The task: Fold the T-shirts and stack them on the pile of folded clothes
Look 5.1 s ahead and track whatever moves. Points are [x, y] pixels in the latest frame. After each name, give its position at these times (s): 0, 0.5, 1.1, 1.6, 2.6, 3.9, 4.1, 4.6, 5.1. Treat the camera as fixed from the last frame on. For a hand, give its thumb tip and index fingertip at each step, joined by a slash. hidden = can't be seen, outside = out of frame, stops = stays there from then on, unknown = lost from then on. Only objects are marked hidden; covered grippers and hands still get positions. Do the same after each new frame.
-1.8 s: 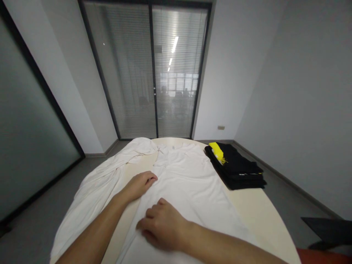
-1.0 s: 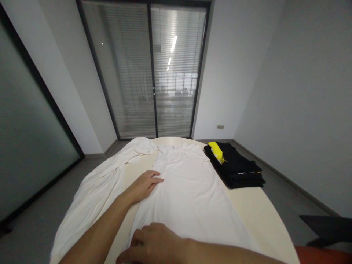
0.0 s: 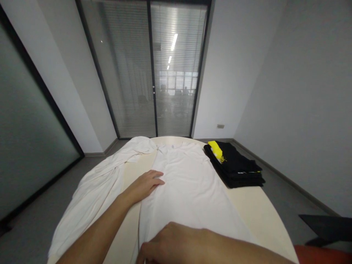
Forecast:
white T-shirt: [184, 197] [187, 196] [190, 197] [191, 197] [187, 197] [181, 189] stops
left hand: [158, 183]/[164, 185] [159, 175]/[162, 175] [165, 176]/[168, 176] [170, 184]/[173, 179] [161, 179]/[160, 168] [164, 182]/[164, 168] [164, 182]/[163, 168] [163, 181]/[161, 167] [164, 183]/[166, 171]
right hand: outside outside outside outside [145, 254]/[147, 250] [160, 148]/[161, 147] [160, 145]/[161, 145] [164, 146]/[169, 144] [166, 148]/[165, 143]

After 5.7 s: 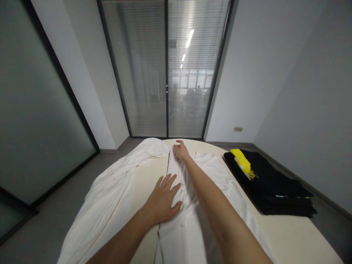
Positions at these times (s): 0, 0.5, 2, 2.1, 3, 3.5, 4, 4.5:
white T-shirt: [198, 207] [198, 209] [210, 220] [210, 220] [202, 217] [199, 215] [198, 217] [200, 219]
left hand: [179, 202]/[181, 185] [178, 201]/[181, 185] [195, 226]/[193, 197] [195, 226]/[194, 197] unknown
right hand: [176, 146]/[176, 143] [179, 158]/[183, 153] [211, 178]/[210, 169] [214, 176]/[213, 169] unknown

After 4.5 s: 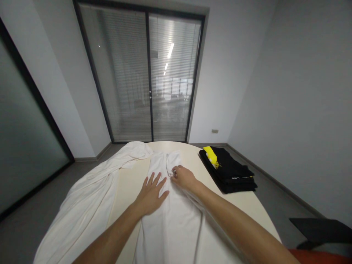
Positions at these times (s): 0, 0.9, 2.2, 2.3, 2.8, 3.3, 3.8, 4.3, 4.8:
left hand: [168, 192]/[166, 179] [167, 182]/[165, 175] [165, 189]/[165, 179] [171, 197]/[174, 185] [185, 219]/[190, 207] [177, 203]/[182, 189] [178, 205]/[188, 202] [179, 196]/[181, 197] [175, 195]/[179, 195]
right hand: [172, 178]/[173, 172] [190, 179]/[194, 178] [213, 206]/[208, 197] [212, 206]/[206, 195] [213, 217]/[191, 190] [219, 261]/[185, 217] outside/[180, 230] outside/[180, 235] [196, 229]/[188, 228]

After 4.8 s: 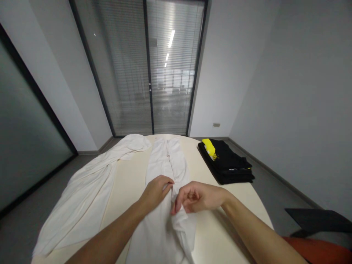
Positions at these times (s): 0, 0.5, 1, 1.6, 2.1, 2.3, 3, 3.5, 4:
left hand: [170, 185]/[174, 185] [170, 184]/[175, 183] [167, 177]/[174, 181] [171, 184]/[174, 185] [170, 185]/[174, 185] stops
right hand: [185, 215]/[178, 214] [173, 226]/[169, 211] [173, 259]/[176, 232] outside outside/[195, 262] outside [192, 249]/[179, 244] [192, 248]/[186, 246] [181, 257]/[171, 250]

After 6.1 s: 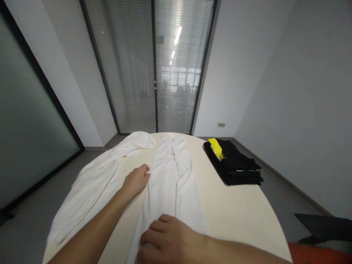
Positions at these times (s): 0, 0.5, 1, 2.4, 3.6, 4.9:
left hand: [148, 175]/[149, 171] [151, 174]/[153, 171] [162, 183]/[166, 175] [169, 188]/[173, 187] [167, 185]/[171, 175] [182, 219]/[186, 216]
right hand: outside/[143, 256] outside outside/[162, 261] unknown

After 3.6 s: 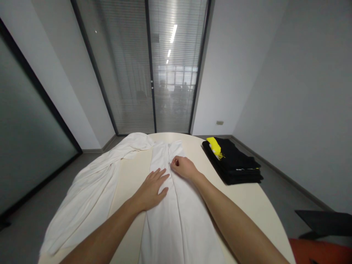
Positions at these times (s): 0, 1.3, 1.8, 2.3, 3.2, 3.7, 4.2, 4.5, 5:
white T-shirt: [175, 199] [176, 198] [176, 198] [175, 194] [175, 192] [174, 191] [174, 192] [174, 193] [175, 195]
left hand: [166, 188]/[170, 176] [181, 224]/[185, 221] outside/[203, 223] [183, 227]/[193, 199] unknown
right hand: [172, 165]/[173, 166] [175, 161]/[174, 159] [175, 166]/[174, 160] [183, 151]/[185, 151] [178, 144]/[179, 143] [176, 149]/[173, 148] [177, 149]/[173, 148] [171, 152]/[173, 146] [172, 152]/[173, 148]

